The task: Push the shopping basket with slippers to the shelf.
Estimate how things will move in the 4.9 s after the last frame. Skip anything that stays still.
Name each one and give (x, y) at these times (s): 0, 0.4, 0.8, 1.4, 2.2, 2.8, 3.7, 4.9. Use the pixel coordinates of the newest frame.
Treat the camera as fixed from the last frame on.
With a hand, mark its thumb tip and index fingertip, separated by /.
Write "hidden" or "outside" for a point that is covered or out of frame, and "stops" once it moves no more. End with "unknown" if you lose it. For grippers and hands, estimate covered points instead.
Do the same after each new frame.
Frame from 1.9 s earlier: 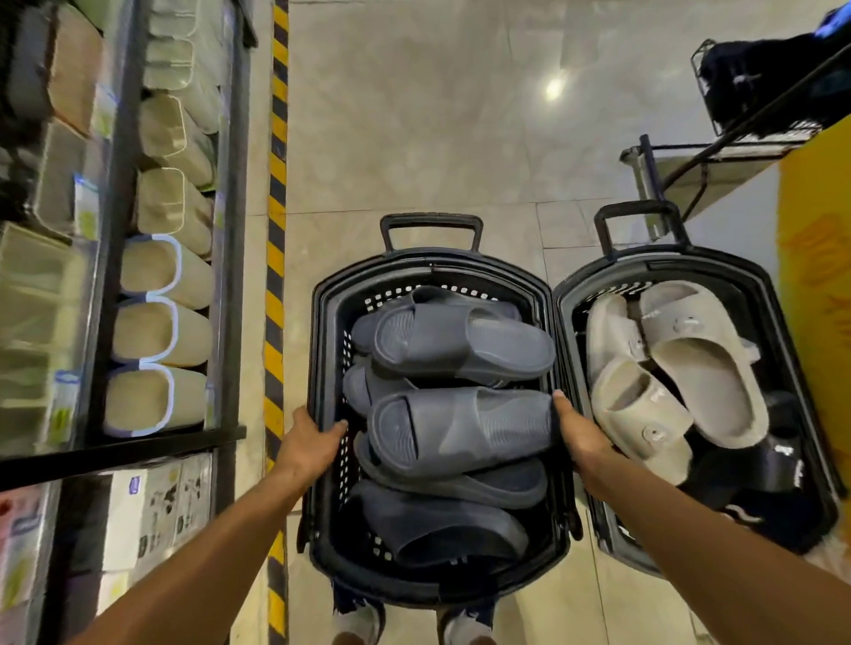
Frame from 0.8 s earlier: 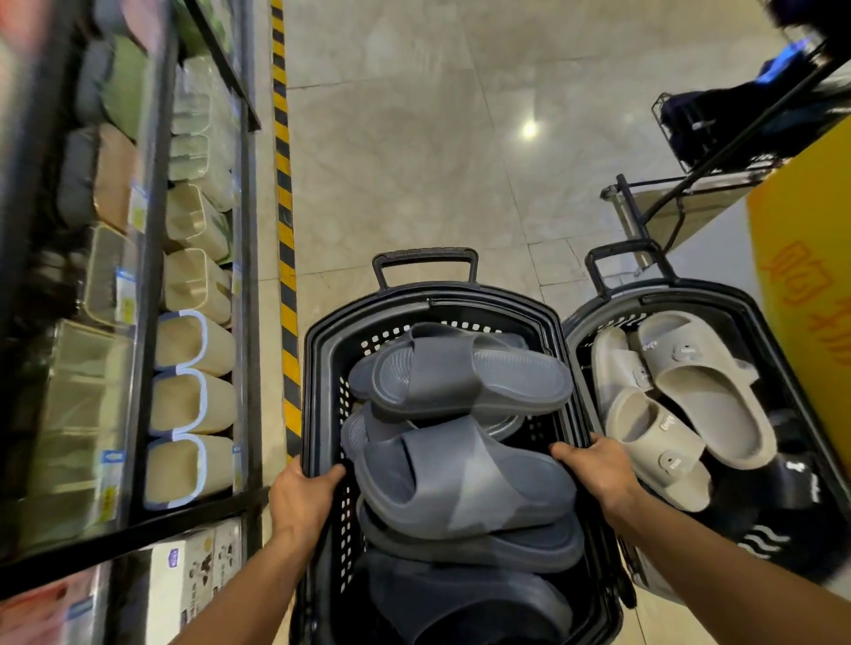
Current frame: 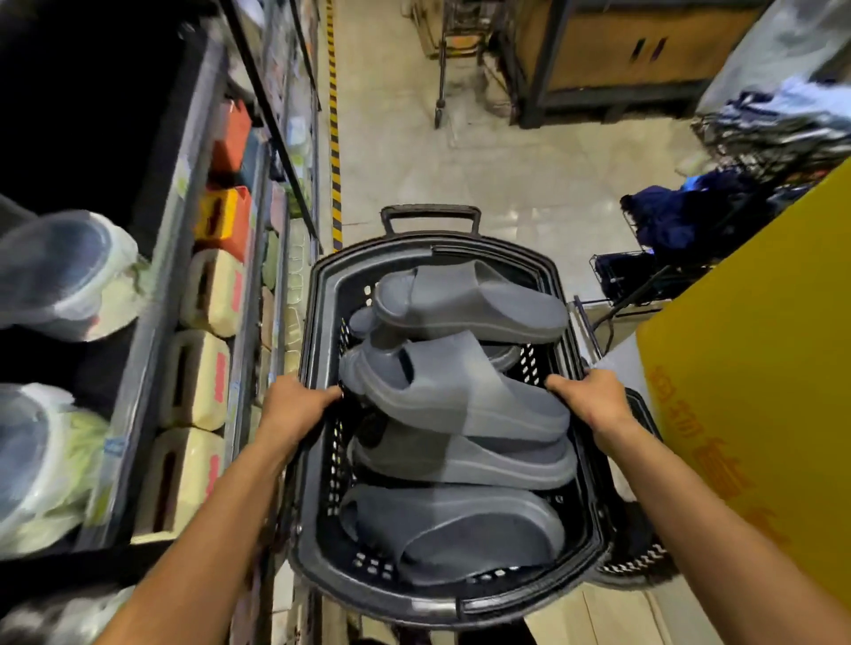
black shopping basket with gray slippers: (449, 428) (469, 312) (495, 184) (481, 52) outside outside outside (806, 32)
left hand: (343, 390)/(319, 391) (378, 284)/(353, 290) (407, 173)/(391, 177) (420, 40)/(411, 42) outside outside outside (784, 26)/(784, 26)
right hand: (546, 382)/(563, 398) (563, 288)/(577, 301) (576, 166)/(590, 175) (549, 46)/(556, 61) outside outside outside (824, 54)/(824, 58)

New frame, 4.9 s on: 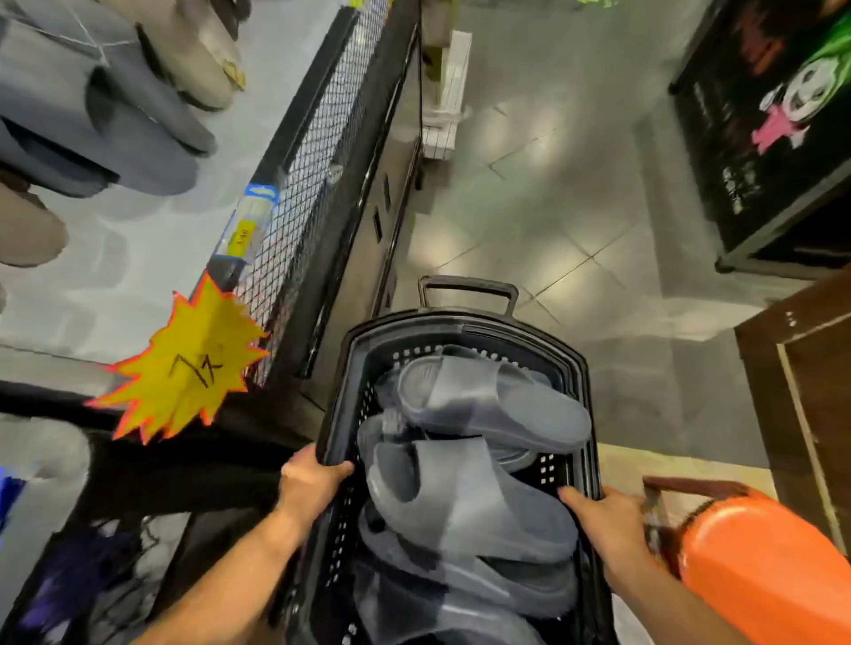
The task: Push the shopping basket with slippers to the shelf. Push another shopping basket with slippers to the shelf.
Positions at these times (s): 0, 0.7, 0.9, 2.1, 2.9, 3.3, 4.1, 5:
black shopping basket with gray slippers: (456, 495) (432, 469) (429, 470) (434, 500) (434, 500) (434, 500) hidden hidden
left hand: (353, 467)/(344, 454) (357, 450)/(346, 448) (355, 446)/(341, 448) (360, 453)/(353, 469) unknown
right hand: (558, 490)/(566, 494) (502, 471)/(511, 475) (500, 465)/(508, 470) (525, 462)/(536, 464) unknown

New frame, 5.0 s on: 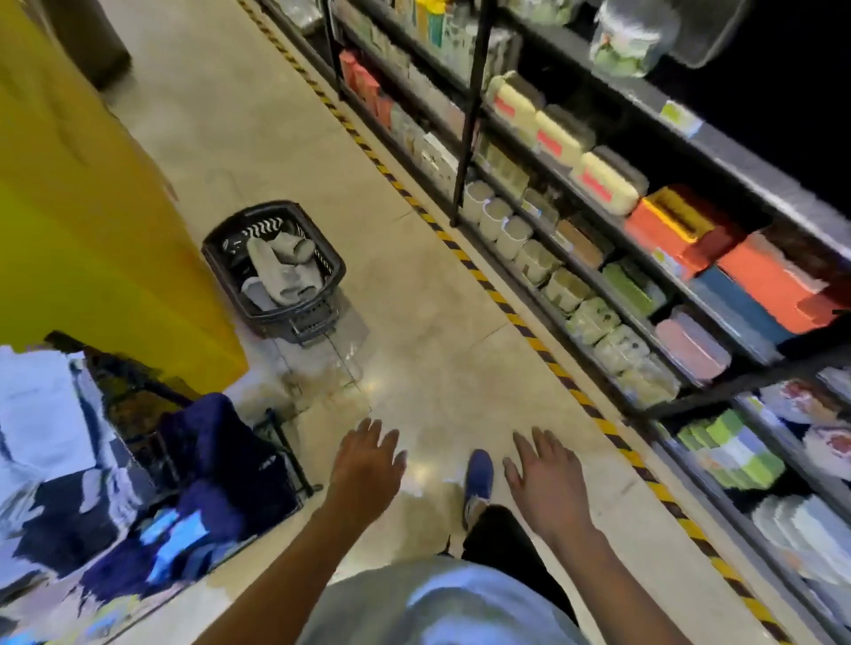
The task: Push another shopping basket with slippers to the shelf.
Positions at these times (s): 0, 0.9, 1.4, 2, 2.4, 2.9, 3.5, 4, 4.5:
black shopping basket with beige and black slippers: (275, 270) (275, 270) (275, 270) (275, 270) (275, 270) (275, 270) (276, 259) (280, 256) (279, 186)
left hand: (400, 451)/(387, 455) (339, 133)/(335, 154) (266, 84)/(273, 106) (253, 99)/(260, 113) (269, 102)/(280, 118) (272, 159)/(282, 167) (307, 237)/(320, 237) (319, 238)/(327, 239) (333, 159)/(350, 160)
right hand: (511, 472)/(520, 471) (392, 92)/(397, 92) (289, 31)/(283, 35) (198, 56)/(182, 72) (205, 87)/(195, 110) (205, 169)/(200, 185) (236, 275)/(221, 285) (240, 270)/(232, 273) (229, 198)/(222, 215)

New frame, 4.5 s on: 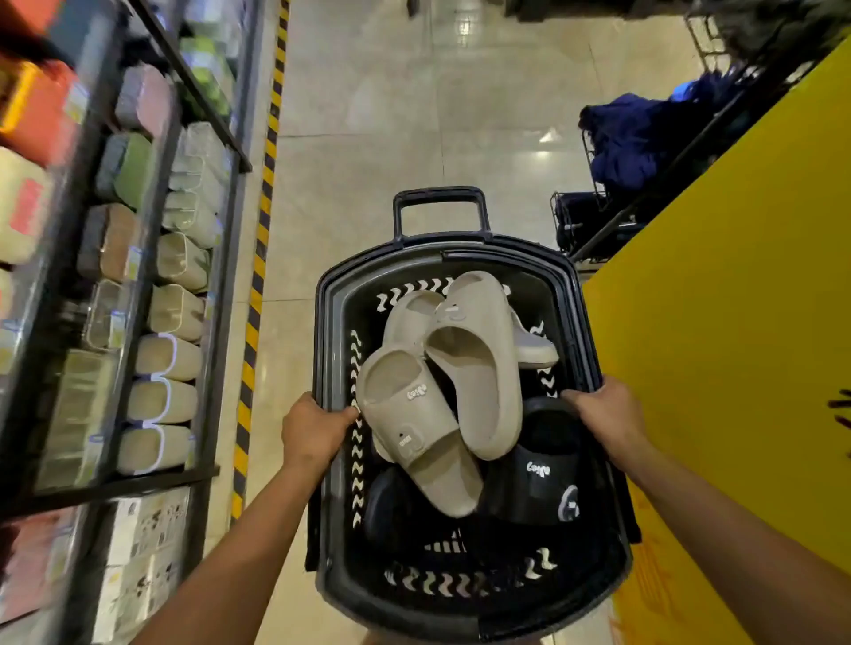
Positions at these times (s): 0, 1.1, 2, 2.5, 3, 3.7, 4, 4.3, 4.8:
black shopping basket with beige and black slippers: (465, 436) outside outside outside outside outside outside outside outside
left hand: (356, 405)/(328, 406) outside outside outside outside outside outside outside outside
right hand: (559, 394)/(575, 384) outside outside outside outside outside outside outside outside

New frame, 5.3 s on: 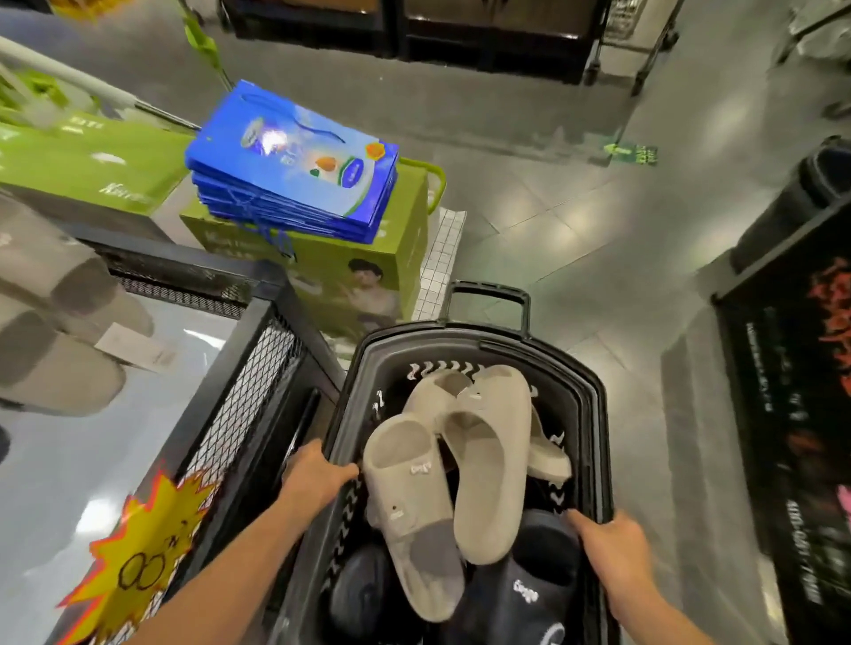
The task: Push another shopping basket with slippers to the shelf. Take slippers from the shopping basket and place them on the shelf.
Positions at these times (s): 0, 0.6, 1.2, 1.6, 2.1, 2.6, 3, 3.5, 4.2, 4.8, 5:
black shopping basket with beige and black slippers: (455, 508) (425, 506) (417, 505) (417, 499) (421, 492) stops
beige slipper: (412, 513) (412, 513) (412, 513) (412, 513) (412, 513) (412, 513) (412, 513) (412, 513) (412, 513) (394, 487) (395, 486)
beige slipper: (489, 461) (489, 461) (489, 461) (489, 461) (489, 461) (489, 461) (489, 461) (489, 461) (489, 461) (458, 473) (459, 472)
left hand: (361, 466)/(333, 452) (354, 479)/(335, 465) (353, 475)/(329, 461) (354, 470)/(328, 463) (355, 464)/(351, 474) (349, 441)/(323, 469) (237, 513)/(231, 561) (258, 483)/(258, 496) (373, 457)/(360, 464) (403, 472)/(376, 478) (414, 480)/(368, 479)
right hand: (564, 510)/(578, 514) (499, 510)/(511, 512) (486, 507)/(495, 509) (486, 500)/(498, 505) (496, 495)/(503, 501) (500, 451)/(520, 463) (479, 483)/(498, 453) (461, 451)/(464, 413) (447, 425)/(459, 402) (441, 448)/(469, 426) (444, 450)/(465, 427)

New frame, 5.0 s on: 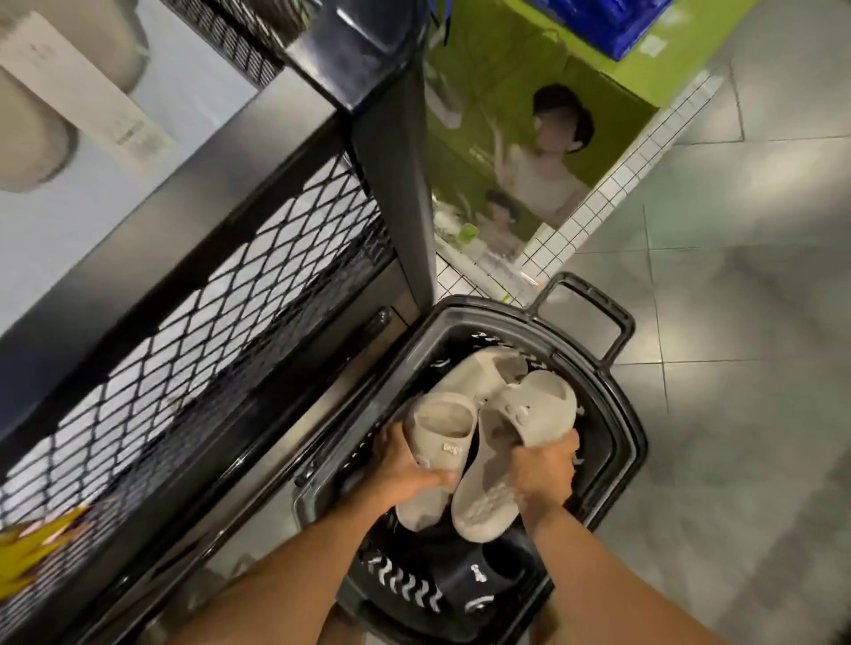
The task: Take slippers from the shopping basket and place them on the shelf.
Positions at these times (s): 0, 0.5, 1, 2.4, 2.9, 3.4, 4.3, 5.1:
beige slipper: (433, 459) (442, 466) (459, 488) hidden outside outside outside outside
beige slipper: (513, 455) (533, 471) (647, 453) hidden outside outside outside outside
left hand: (463, 478)/(404, 422) (473, 466)/(420, 425) (477, 470)/(425, 409) unknown
right hand: (521, 454)/(564, 436) (526, 446)/(552, 439) (667, 464)/(665, 397) unknown

